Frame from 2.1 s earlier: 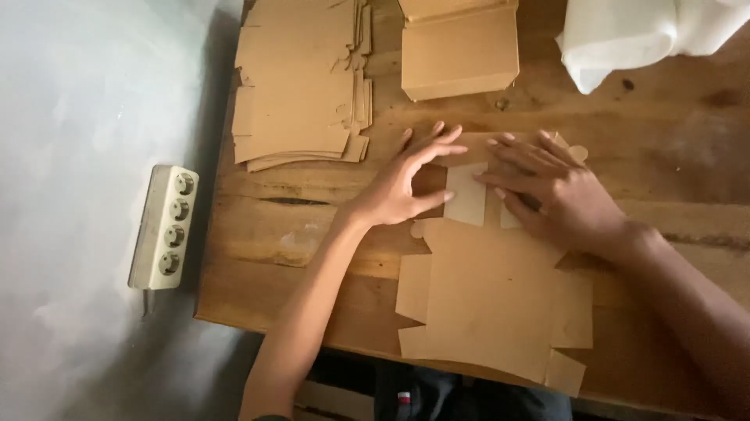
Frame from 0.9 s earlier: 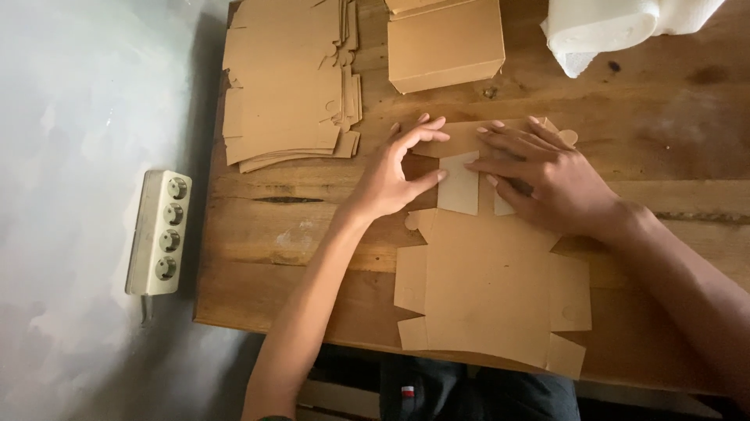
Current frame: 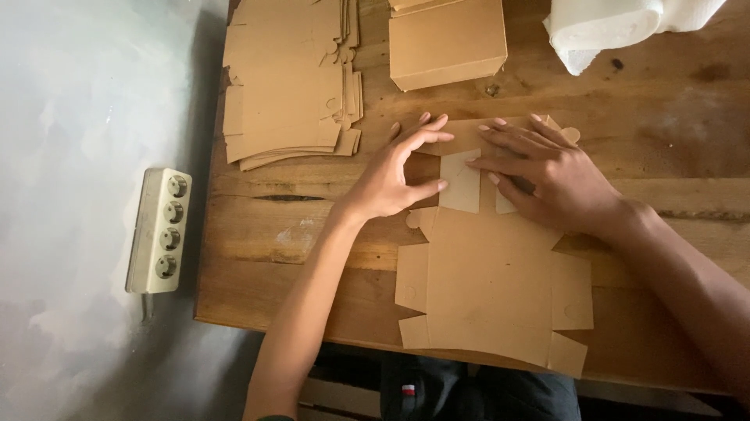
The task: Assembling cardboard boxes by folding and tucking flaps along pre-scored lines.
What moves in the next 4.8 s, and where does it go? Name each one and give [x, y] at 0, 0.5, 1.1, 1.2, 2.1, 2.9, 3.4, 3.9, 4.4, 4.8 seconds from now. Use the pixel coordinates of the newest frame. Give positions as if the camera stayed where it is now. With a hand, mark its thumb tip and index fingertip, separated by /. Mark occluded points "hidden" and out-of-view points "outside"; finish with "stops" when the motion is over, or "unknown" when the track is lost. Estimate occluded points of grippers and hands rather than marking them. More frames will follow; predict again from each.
flat die-cut cardboard box blank: [493, 243] [493, 243] [493, 243] [493, 243] [493, 243] [459, 217] [494, 189] [493, 231] [480, 220] [466, 211]
left hand: [448, 185]/[454, 143] [447, 155]/[446, 146] [447, 194]/[456, 144] [448, 199]/[456, 144] [444, 158]/[446, 143] [436, 152]/[430, 157] [426, 233]/[442, 185] [540, 316]/[547, 296] [540, 266]/[537, 154] [523, 261]/[534, 152]
right hand: [494, 176]/[474, 165] [495, 176]/[474, 163] [494, 176]/[475, 163] [494, 177]/[475, 164] [493, 177]/[474, 164] [538, 160]/[546, 163] [523, 233]/[491, 187] [565, 190]/[544, 201] [585, 178]/[574, 193] [547, 187]/[537, 183]

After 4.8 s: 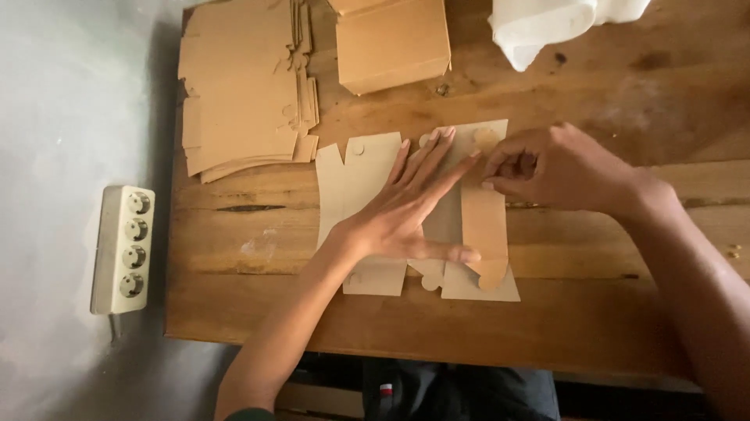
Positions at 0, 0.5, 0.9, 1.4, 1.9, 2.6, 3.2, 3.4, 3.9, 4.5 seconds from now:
right hand: [495, 185]/[487, 181] [497, 189]/[497, 104] [501, 241]/[490, 111] [493, 234]/[495, 107] [491, 195]/[499, 103] [496, 192]/[513, 93] [503, 255]/[495, 115] [494, 266]/[484, 125] [492, 227]/[494, 108] [490, 165]/[508, 91]

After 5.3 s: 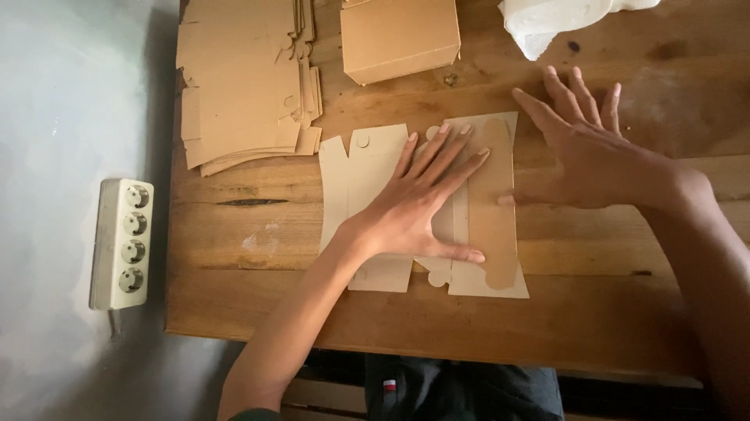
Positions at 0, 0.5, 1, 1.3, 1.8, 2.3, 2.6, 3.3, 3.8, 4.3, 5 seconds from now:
flat die-cut cardboard box blank: [423, 207] [423, 207] [423, 207] [423, 207] [423, 207] [423, 207] [423, 207] [423, 207] [423, 207] [423, 207] [417, 192]
left hand: [480, 264]/[486, 151] [481, 264]/[487, 151] [481, 263]/[488, 151] [482, 265]/[485, 151] [482, 265]/[484, 149] [482, 265]/[485, 151] [483, 265]/[477, 140] [481, 265]/[472, 138] [481, 265]/[473, 141] [478, 264]/[453, 121] [380, 174]/[432, 126]
right hand: [505, 202]/[516, 89] [504, 235]/[505, 102] [503, 223]/[499, 101] [498, 190]/[501, 97] [495, 168]/[498, 97] [502, 227]/[493, 110] [503, 253]/[479, 120] [509, 195]/[483, 129] [511, 169]/[494, 115] [515, 227]/[460, 171] [535, 217]/[543, 181]

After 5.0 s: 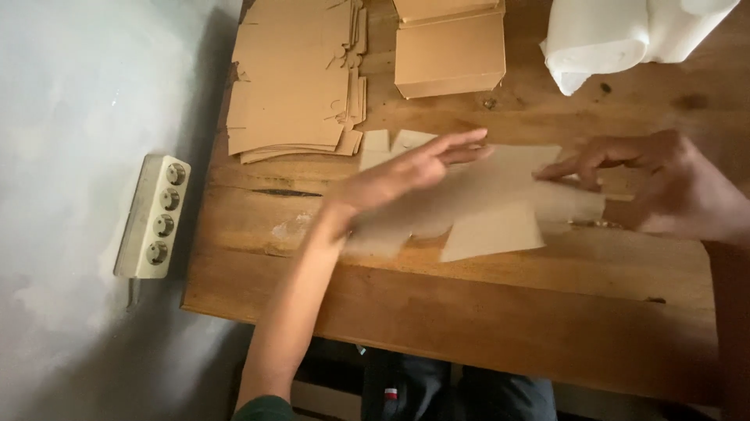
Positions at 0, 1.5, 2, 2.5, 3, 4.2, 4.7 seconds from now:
flat die-cut cardboard box blank: [457, 196] [445, 200] stops
left hand: [439, 169]/[487, 135] [510, 262]/[520, 174] [502, 275]/[516, 168] [512, 261]/[520, 168] stops
right hand: [568, 230]/[580, 197] [558, 203]/[544, 208] [532, 226]/[527, 141] [523, 241]/[527, 137] [521, 215]/[524, 137] [522, 193]/[528, 132] [520, 246]/[533, 130]

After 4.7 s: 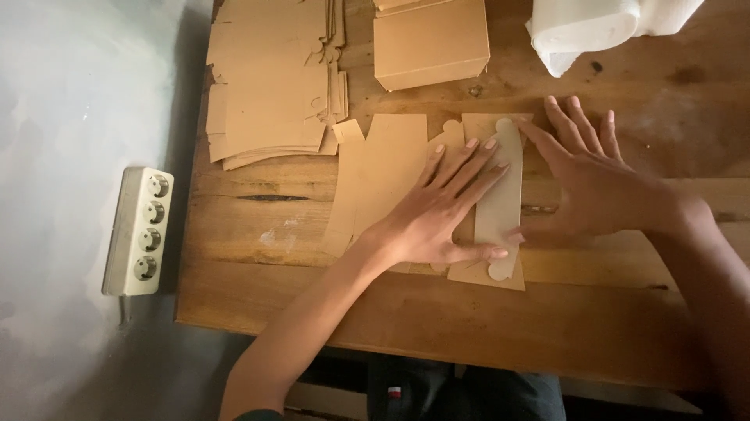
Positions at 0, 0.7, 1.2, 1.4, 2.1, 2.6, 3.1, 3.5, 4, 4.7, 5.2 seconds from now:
right hand: [512, 239]/[519, 118] [508, 205]/[516, 119] [506, 171]/[511, 119] [511, 168]/[511, 119] [511, 209]/[513, 117] [511, 250]/[516, 121] [514, 198]/[513, 124] [512, 171]/[512, 124] [512, 177]/[512, 124] [511, 245]/[512, 122] [516, 170]/[511, 125]

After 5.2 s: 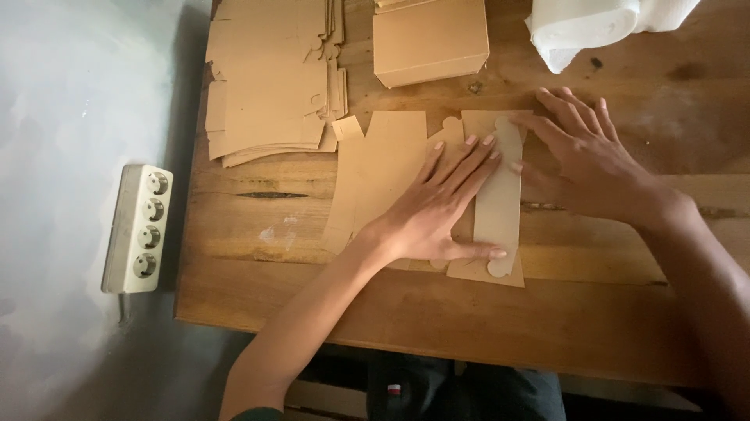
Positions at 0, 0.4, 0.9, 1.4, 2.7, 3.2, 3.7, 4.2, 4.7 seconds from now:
flat die-cut cardboard box blank: [428, 194] [428, 194] [439, 203] [487, 223] [472, 192] [480, 195] [487, 193] [482, 192] [476, 203]
left hand: [501, 259]/[498, 155] [500, 253]/[499, 149] [474, 194]/[478, 129] [456, 213]/[463, 185] [394, 134]/[384, 77] [489, 328]/[524, 198] [502, 299]/[523, 193] [506, 282]/[514, 184] [397, 264]/[403, 239]
right hand: [516, 166]/[511, 121] [509, 188]/[511, 117] [544, 179]/[521, 151] [692, 339]/[638, 293] [462, 301]/[446, 264] [559, 308]/[573, 277] [531, 293]/[535, 259] [531, 287]/[544, 238] [533, 274]/[533, 245]

